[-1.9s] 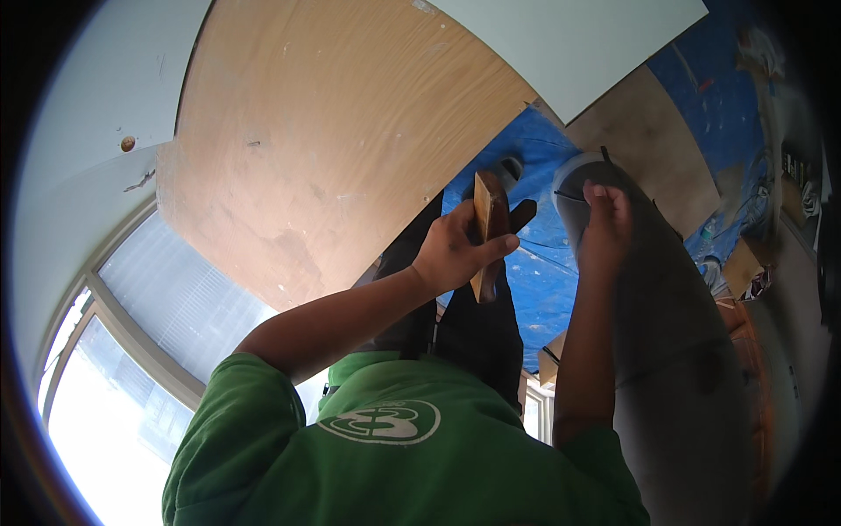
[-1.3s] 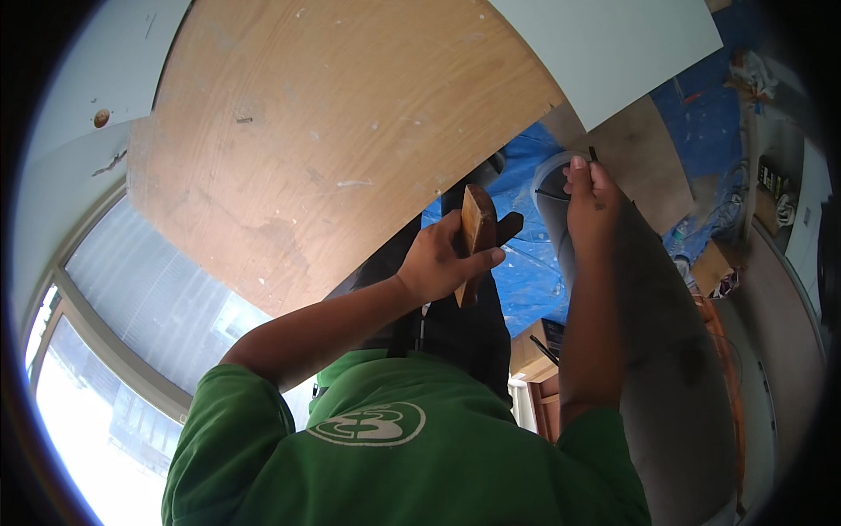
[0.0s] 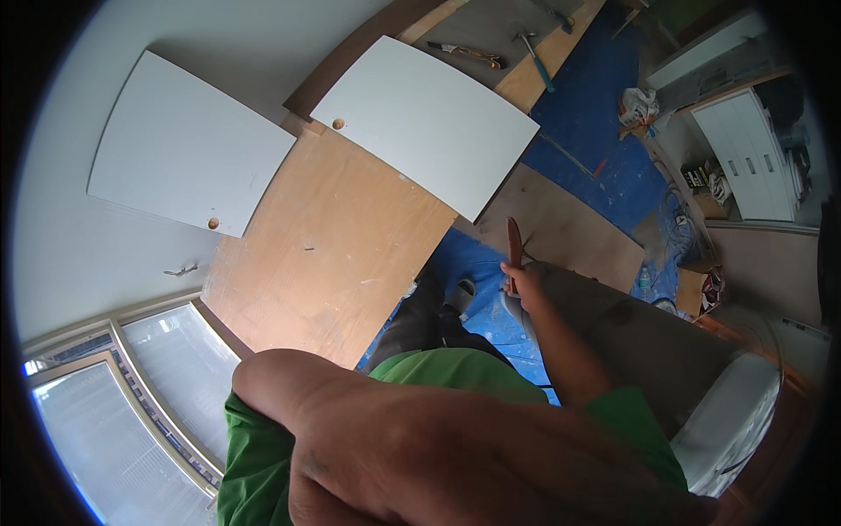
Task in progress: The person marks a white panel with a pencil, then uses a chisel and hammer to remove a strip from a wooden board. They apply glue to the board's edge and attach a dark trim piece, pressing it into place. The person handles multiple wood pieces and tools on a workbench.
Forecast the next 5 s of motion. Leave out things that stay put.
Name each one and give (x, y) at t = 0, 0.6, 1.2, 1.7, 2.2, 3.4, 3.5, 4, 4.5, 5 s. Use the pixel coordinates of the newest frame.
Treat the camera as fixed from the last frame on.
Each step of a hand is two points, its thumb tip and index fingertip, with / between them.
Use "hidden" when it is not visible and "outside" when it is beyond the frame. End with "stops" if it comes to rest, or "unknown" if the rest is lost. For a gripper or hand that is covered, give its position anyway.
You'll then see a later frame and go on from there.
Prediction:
wooden hand plane: (514, 250) (551, 223) (542, 57) (536, 45) (545, 43) stops
left hand: outside (239, 124)/(255, 108) (423, 242)/(419, 242) (430, 316)/(420, 313) (436, 293)/(426, 292) (454, 283)/(441, 287) (453, 279)/(440, 283) (452, 241)/(439, 247) (446, 234)/(435, 241) (444, 231)/(434, 235)
right hand: (500, 264)/(504, 270) (538, 231)/(542, 245) (539, 74)/(549, 81) (533, 59)/(547, 62) (551, 85)/(554, 82) (540, 155)/(539, 154) (546, 154)/(546, 155) (564, 147)/(564, 148) (563, 148)/(563, 150) (605, 187)/(609, 191)

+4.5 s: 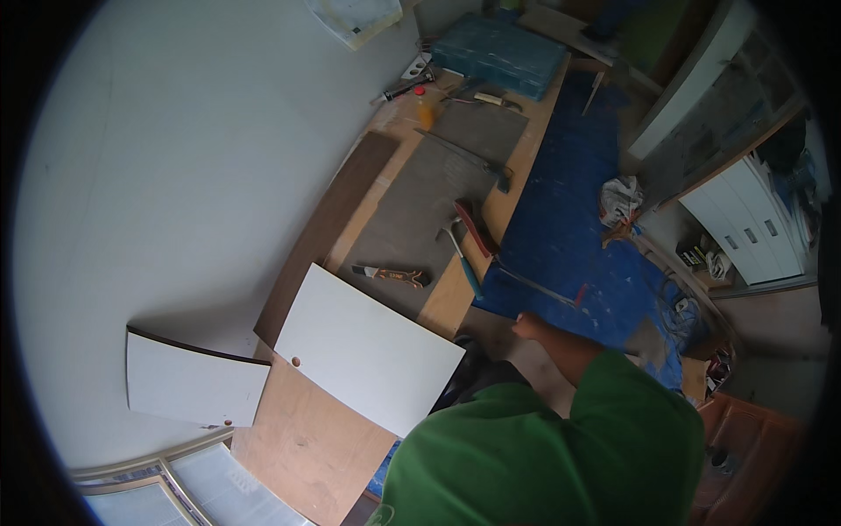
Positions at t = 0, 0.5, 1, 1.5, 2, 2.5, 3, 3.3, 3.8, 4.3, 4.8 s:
white drawer: (770, 229) (770, 229) (770, 229) (770, 229) (770, 229) (770, 229) (770, 229) (756, 218) (765, 223) (769, 251) (786, 236)
left hand: (398, 436)/(394, 435) (397, 431)/(395, 428) (459, 357)/(454, 357) (543, 276)/(534, 279) (518, 244)/(511, 250) (559, 207)/(553, 213) (573, 289)/(569, 286) (574, 268)/(565, 270) (614, 253)/(598, 259) (614, 229)/(601, 235) (659, 213)/(650, 221)
right hand: (513, 328)/(516, 324) (559, 361)/(566, 360) (575, 324)/(578, 322) (648, 324)/(647, 329) (634, 319)/(633, 328) (713, 258)/(713, 258) (764, 236)/(758, 233) (764, 238)/(760, 234) (765, 254)/(761, 249) (763, 294)/(759, 288) (769, 274)/(769, 272)

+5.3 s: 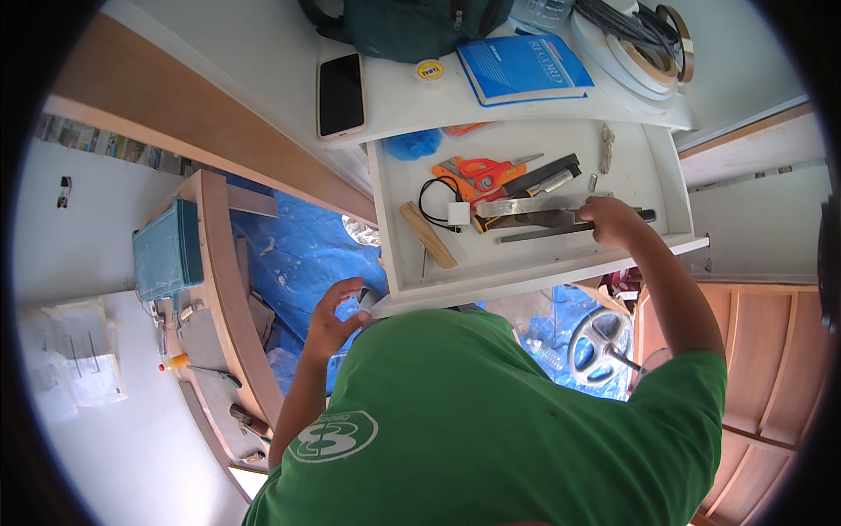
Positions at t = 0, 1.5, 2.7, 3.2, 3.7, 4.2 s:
white panel with hinge hole: (250, 483) (250, 483) (250, 483) (250, 483) (250, 483) (276, 513)
metal file with black handle: (572, 229) (341, 308) (314, 364) (283, 391) (284, 428) (263, 440)
left hand: (365, 310)/(358, 288) (339, 323)/(348, 319) (340, 460)/(349, 457) (334, 474)/(320, 475) (323, 473)/(304, 468) (320, 477)/(301, 472)
right hand: (601, 227)/(588, 222) (370, 327)/(369, 327) (328, 373)/(336, 370) (294, 400)/(300, 397) (300, 434)/(305, 433) (273, 447)/(278, 444)

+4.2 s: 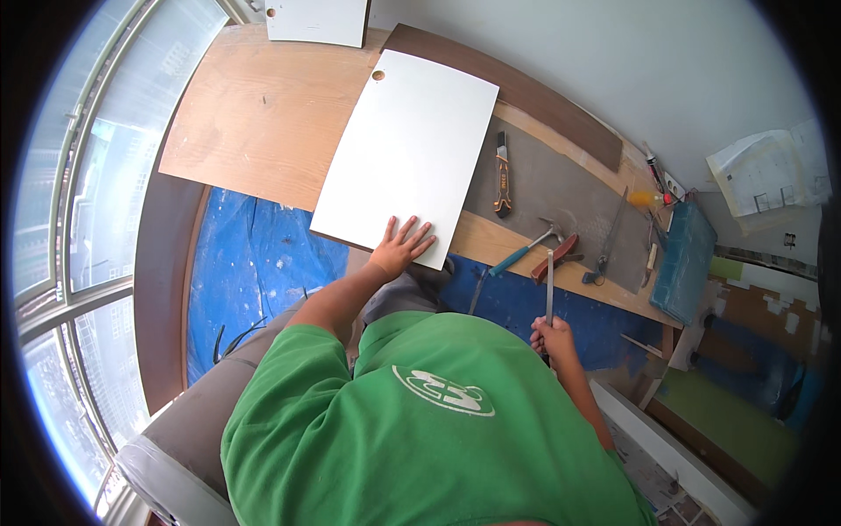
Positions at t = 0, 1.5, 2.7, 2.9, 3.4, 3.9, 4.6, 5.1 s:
metal file with black handle: (549, 309) (422, 89) (510, 245) (481, 245) (513, 232) (563, 199) (563, 208) (553, 213)
left hand: (408, 254)/(435, 237) (431, 260)/(419, 213) (396, 151)/(407, 143) (386, 132)/(392, 129) (386, 126)/(389, 111) (405, 130)/(406, 114) (483, 125)/(442, 119) (485, 126)/(445, 118)
right hand: (536, 317)/(533, 325) (407, 114)/(430, 116) (492, 237)/(481, 240) (468, 248)/(459, 231) (498, 223)/(484, 214) (550, 180)/(535, 193) (565, 196)/(549, 206) (548, 214)/(545, 218)

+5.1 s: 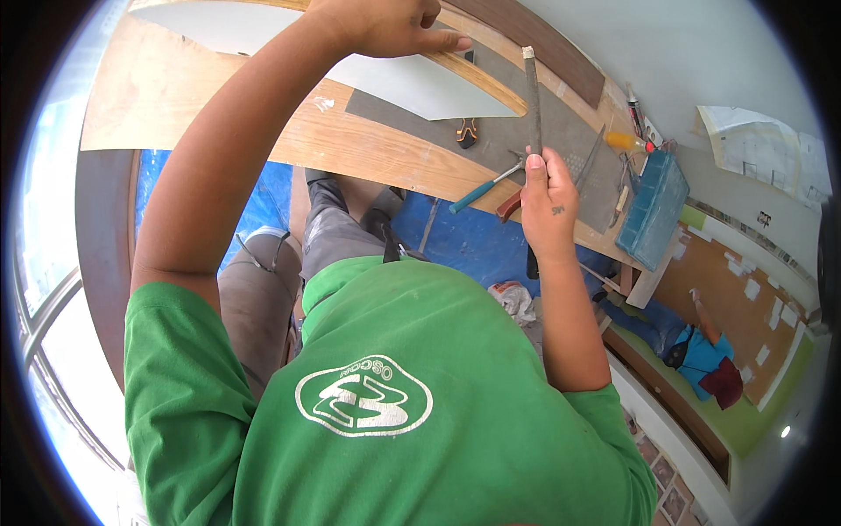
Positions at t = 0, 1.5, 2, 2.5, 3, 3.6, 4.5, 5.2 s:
metal file with black handle: (536, 155) (548, 146) (545, 167) (535, 129) (540, 135) (530, 165) (538, 155) (526, 177)
left hand: (462, 43)/(404, 31) (462, 39)/(398, 36) stops
right hand: (531, 156)/(525, 160) (547, 134)/(536, 146) (540, 160)/(530, 176) (527, 92)/(522, 118) (535, 98)/(530, 124) (531, 157)/(519, 177) (535, 140)/(526, 169) (521, 170)/(520, 199)

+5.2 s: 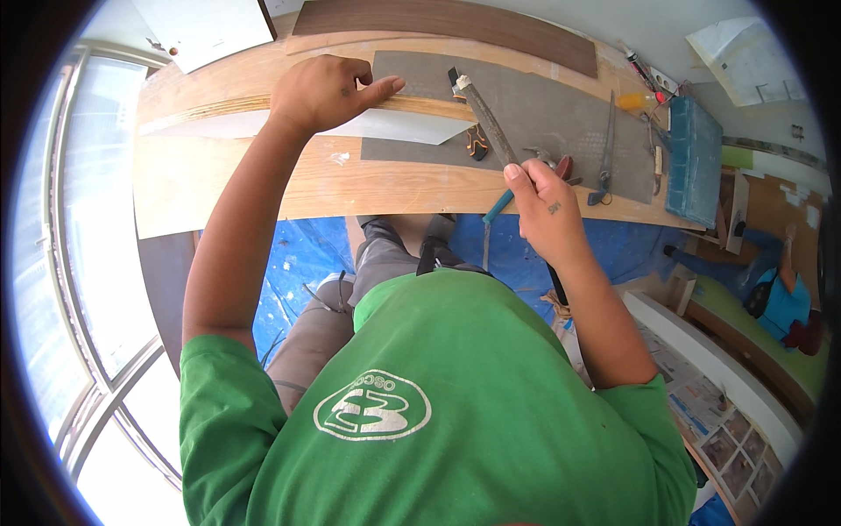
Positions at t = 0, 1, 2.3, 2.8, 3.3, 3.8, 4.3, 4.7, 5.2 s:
white panel with hinge hole: (335, 131) (343, 127) (279, 113) (280, 113) (292, 110) (373, 90) (392, 81) (393, 84) (390, 77)
metal file with black handle: (516, 174) (519, 138) (509, 168) (510, 213) (551, 174) (566, 126) stops
left hand: (399, 84)/(358, 92) (399, 86)/(352, 99) (405, 90)/(362, 105) (407, 93)/(365, 103) (398, 114)/(384, 112) (460, 130)/(451, 122) (432, 146)/(441, 126) (421, 154)/(430, 127) (436, 151)/(437, 124)
right hand: (507, 169)/(520, 196) (504, 126)/(519, 152) (479, 142)/(498, 168) (497, 191)/(507, 202) (543, 159)/(546, 160) (561, 130)/(566, 129) (597, 109)/(614, 117) (617, 93)/(636, 109) (630, 96)/(631, 93)

